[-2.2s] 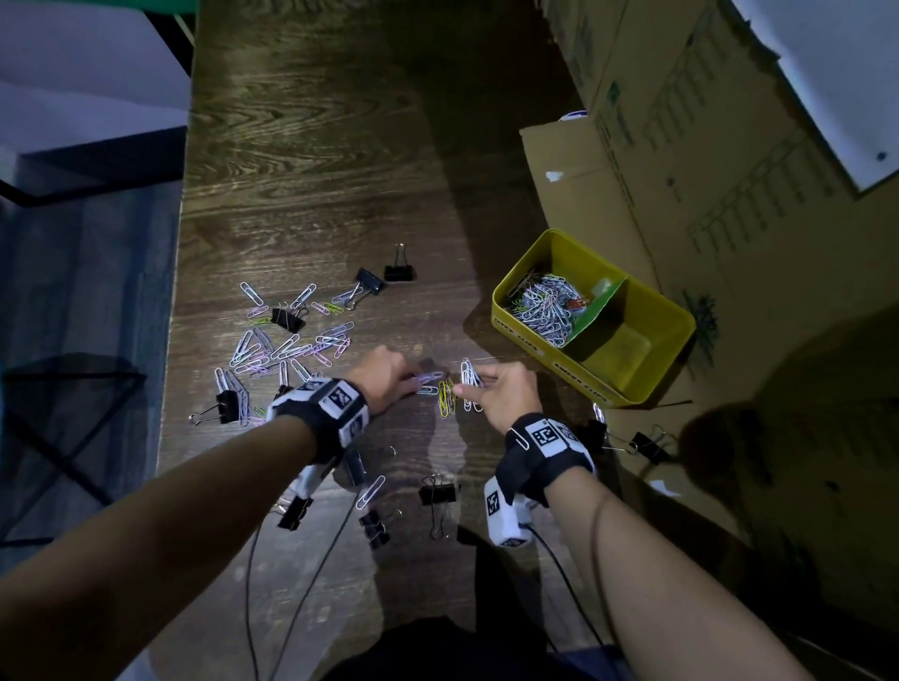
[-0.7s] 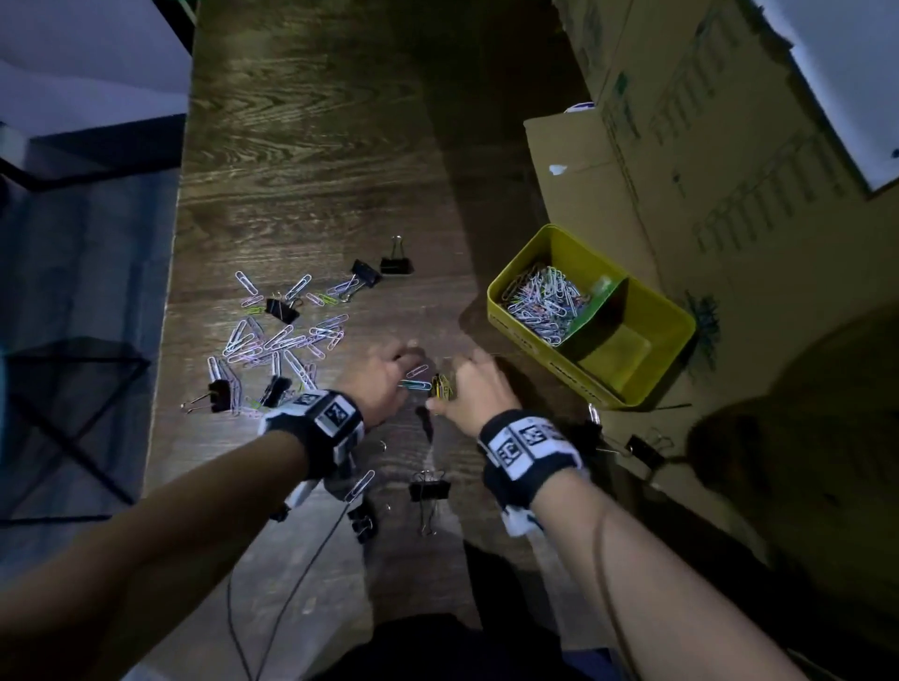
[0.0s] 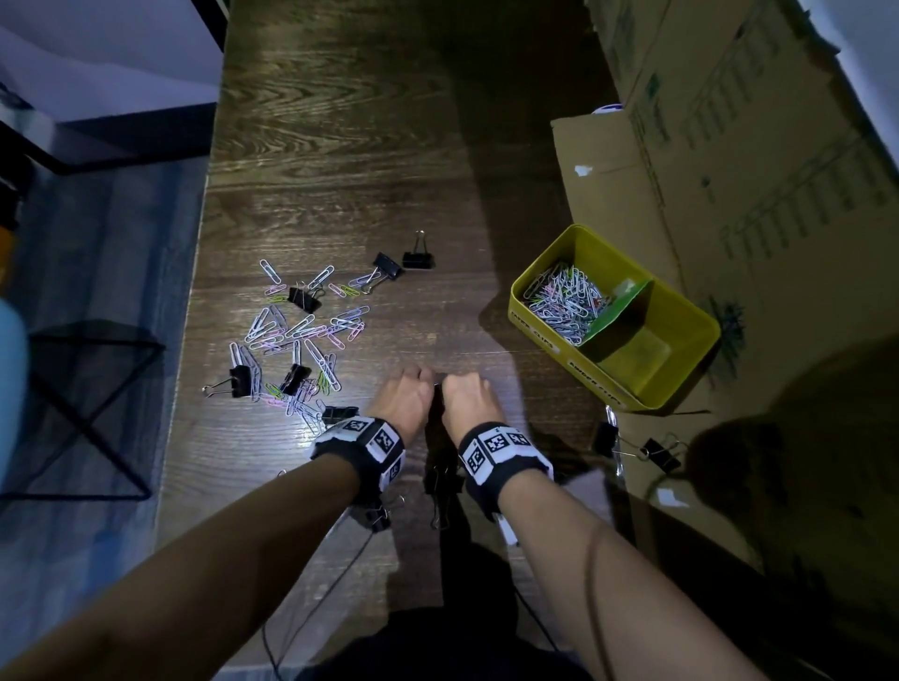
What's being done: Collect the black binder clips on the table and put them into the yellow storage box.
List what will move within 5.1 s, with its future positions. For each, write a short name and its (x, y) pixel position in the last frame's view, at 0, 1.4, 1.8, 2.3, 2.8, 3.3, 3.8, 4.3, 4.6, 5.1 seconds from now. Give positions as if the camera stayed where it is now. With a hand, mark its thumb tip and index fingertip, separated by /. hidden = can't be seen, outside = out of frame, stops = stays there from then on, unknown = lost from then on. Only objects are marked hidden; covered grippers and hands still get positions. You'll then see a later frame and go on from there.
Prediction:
black binder clip: (386, 265) (386, 265) (386, 265) (386, 265) (386, 265) (386, 265) (386, 265) (386, 265) (383, 265) (416, 265)
black binder clip: (294, 379) (294, 379) (294, 379) (294, 379) (294, 379) (293, 377) (292, 375) (243, 304) (237, 271) (229, 267)
black binder clip: (296, 493) (296, 493) (296, 493) (301, 495) (301, 415) (404, 364) (493, 377) stops
black binder clip: (339, 414) (339, 414) (339, 414) (339, 414) (346, 414) (431, 388) (412, 386) (447, 366) (451, 384) (451, 384)
black binder clip: (361, 452) (361, 452) (361, 452) (358, 452) (386, 437) (415, 421) (431, 417) (447, 414) (456, 412) (456, 412)
left hand: (416, 393)/(426, 373) (580, 281)/(573, 288) (392, 326)/(396, 331) (310, 512)/(313, 485) (311, 425)/(307, 401) (387, 379)/(398, 357) (301, 394)/(291, 365) (235, 312)/(242, 304) (223, 274)/(237, 265) (302, 304)/(308, 297)
right hand: (464, 394)/(452, 388) (591, 276)/(580, 285) (483, 322)/(469, 308) (364, 474)/(362, 445) (356, 433)/(354, 399) (432, 394)/(428, 384) (389, 425)/(392, 398) (415, 363)/(424, 362) (387, 268)/(379, 251) (416, 259)/(408, 244)

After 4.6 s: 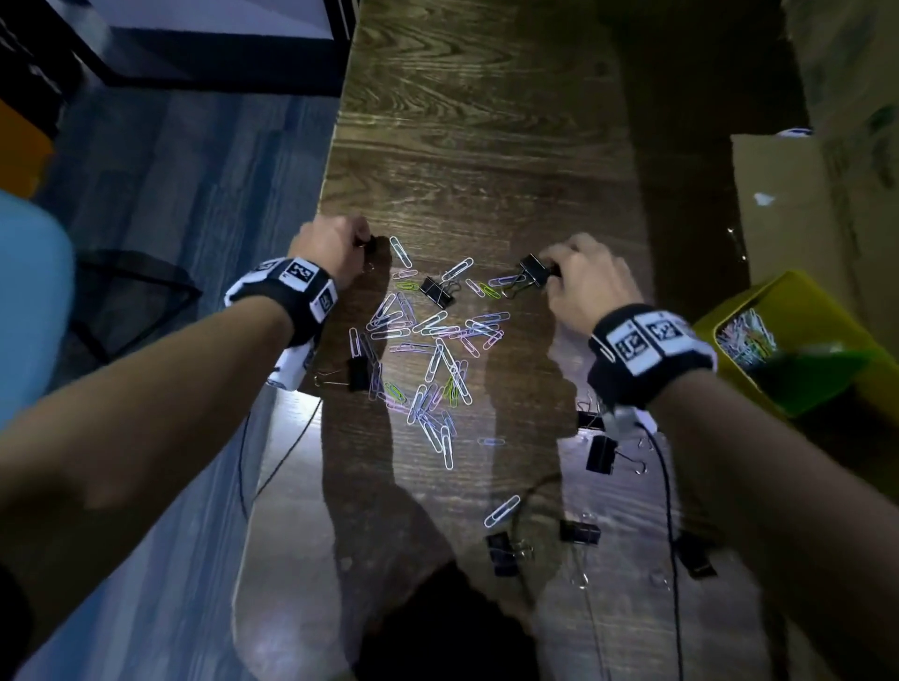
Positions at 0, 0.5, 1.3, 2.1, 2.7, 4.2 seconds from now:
black binder clip: (553, 267) (579, 265) (619, 263) stops
black binder clip: (534, 270) (562, 274) (593, 270) stops
black binder clip: (437, 292) (448, 285) (450, 235) stops
black binder clip: (358, 374) (351, 374) (340, 374) (576, 275) (584, 301) (584, 301)
bunch of coloured paper clips: (431, 351) (431, 351) (431, 351) (438, 377) (441, 401) (473, 473)
left hand: (355, 248)/(368, 239) (440, 299)/(445, 291) (354, 283)/(392, 267) (395, 347)/(390, 307) (467, 319)/(465, 274) (456, 464)/(460, 438)
right hand: (558, 278)/(544, 255) (576, 270)/(564, 250) (360, 391)/(348, 387) (564, 272)/(585, 232) (466, 416)/(468, 359) (490, 470)/(474, 438)

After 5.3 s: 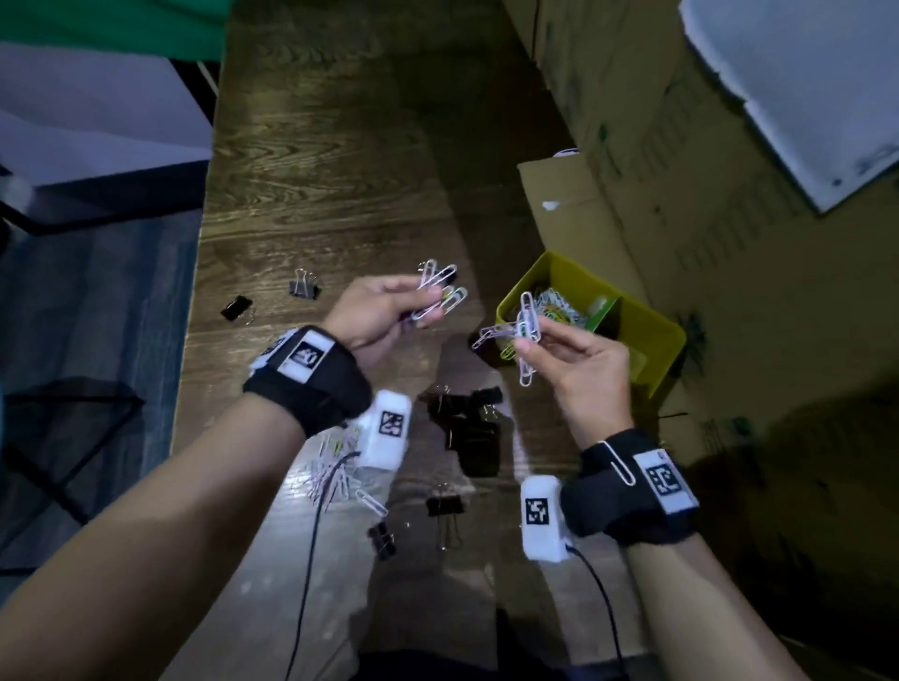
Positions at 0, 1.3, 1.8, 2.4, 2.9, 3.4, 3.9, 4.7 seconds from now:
bunch of coloured paper clips: (334, 470) (334, 470) (329, 474) (333, 474) (324, 473) (342, 387) (530, 334) hidden
small bunch of paper clips: hidden hidden hidden hidden hidden (411, 404) (552, 298) hidden
left hand: (435, 301)/(440, 293) (360, 404)/(371, 371) (320, 520)/(322, 451) (323, 481)/(342, 451) (310, 472)/(315, 458) (342, 392)/(348, 382) (520, 343)/(523, 342) (344, 438)/(355, 409)
right hand: (512, 349)/(527, 317) (425, 376)/(423, 367) (378, 500)/(376, 504) (356, 487)/(354, 458) (361, 470)/(363, 461) (404, 420)/(415, 404) (542, 316)/(549, 304) (442, 365)/(434, 361)

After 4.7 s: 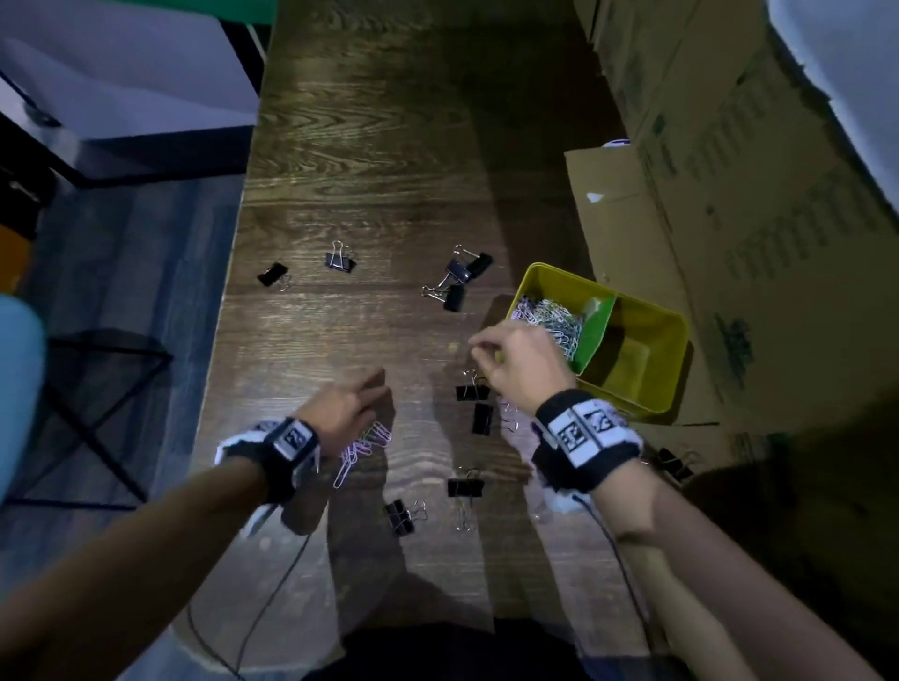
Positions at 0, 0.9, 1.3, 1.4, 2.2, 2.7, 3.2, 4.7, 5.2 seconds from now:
small bunch of pink and white paper clips: (361, 447) hidden hidden hidden (276, 466) (270, 461) (263, 455) hidden (546, 312)
small bunch of paper clips: hidden hidden hidden hidden (337, 461) (343, 460) (345, 459) (509, 379) (577, 292)
left hand: (370, 411)/(382, 384) (347, 467)/(363, 450) (340, 460)/(356, 444) (344, 455)/(359, 443) (281, 425)/(280, 449) (324, 483)/(314, 484) (271, 448)/(270, 454) (385, 394)/(377, 398) (561, 286)/(566, 291)
right hand: (478, 348)/(469, 343) (385, 451)/(374, 443) (382, 454)/(373, 450) (384, 451)/(380, 449) (393, 418)/(391, 415) (355, 450)/(372, 458) (359, 453)/(370, 443) (503, 361)/(504, 371) (569, 289)/(566, 305)

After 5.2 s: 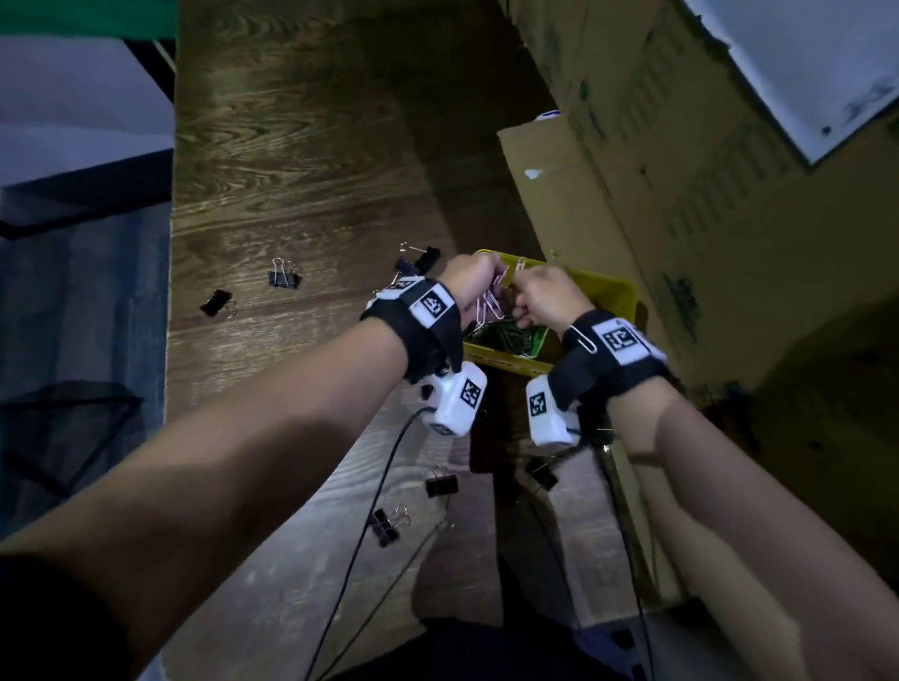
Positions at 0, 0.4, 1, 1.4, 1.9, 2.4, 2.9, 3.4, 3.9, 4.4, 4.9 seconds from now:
black binder clip: (284, 278) (284, 278) (284, 278) (284, 278) (284, 278) (284, 278) (360, 274) hidden hidden hidden hidden
black binder clip: (382, 527) (382, 527) (434, 477) (418, 485) (399, 495) (399, 495) (399, 495) (399, 495) (397, 504) (403, 484) (393, 472)
black binder clip: (542, 473) (542, 473) (542, 473) (494, 430) hidden hidden hidden hidden hidden hidden hidden
small bunch of paper clips: (517, 275) (498, 289) hidden hidden hidden hidden hidden hidden hidden hidden hidden
left hand: (501, 271)/(505, 276) (494, 292)/(506, 282) (437, 550)/(473, 511) (460, 461)/(472, 418) (421, 450)/(436, 413) (285, 308)/(246, 273) (366, 278)/(368, 253) (394, 421)/(399, 372) (421, 535)/(404, 432) (384, 503)/(388, 421) (392, 491)/(391, 446)
right hand: (511, 273)/(509, 289) (494, 302)/(499, 279) (633, 407)/(655, 390) (488, 442)/(516, 408) (445, 429)/(444, 391) (369, 318)/(369, 277) (381, 300)/(402, 256) (403, 419)/(406, 371) (446, 429)/(454, 384) (466, 476)/(476, 422) (465, 487)/(490, 433)

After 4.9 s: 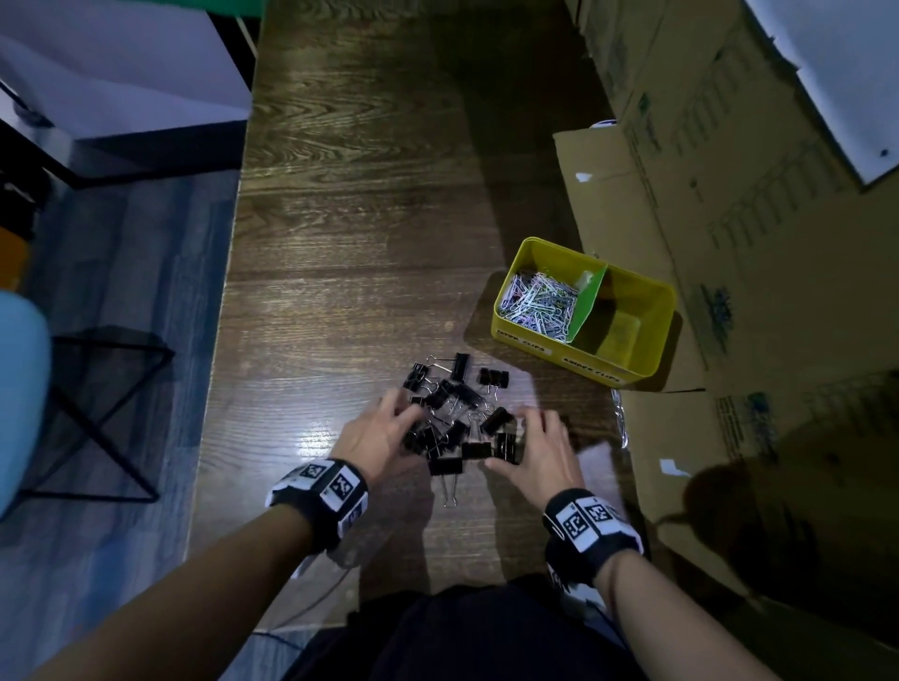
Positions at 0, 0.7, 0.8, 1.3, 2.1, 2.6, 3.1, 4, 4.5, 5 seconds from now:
black binder clip: (445, 466) (445, 466) (445, 466) (445, 466) (445, 466) (445, 466) (445, 466) (465, 454) (451, 449) (385, 400)
black binder clip: (416, 441) (380, 411) (365, 405) hidden hidden hidden hidden hidden hidden hidden
left hand: (416, 455)/(420, 413) (376, 392)/(389, 387) (364, 383)/(381, 375) (442, 462)/(447, 418) (415, 382)/(414, 397) (644, 301)/(645, 303) (623, 298)/(621, 302) (452, 498)/(455, 479) (455, 482)/(460, 455) (401, 429)/(403, 398)
right hand: (485, 460)/(514, 415) (556, 417)/(538, 403) (563, 417)/(541, 410) (464, 449)/(489, 436) (583, 400)/(589, 390) (648, 296)/(641, 299) (654, 274)/(634, 277) (481, 432)/(485, 408) (483, 385)/(506, 402) (452, 429)/(479, 399)

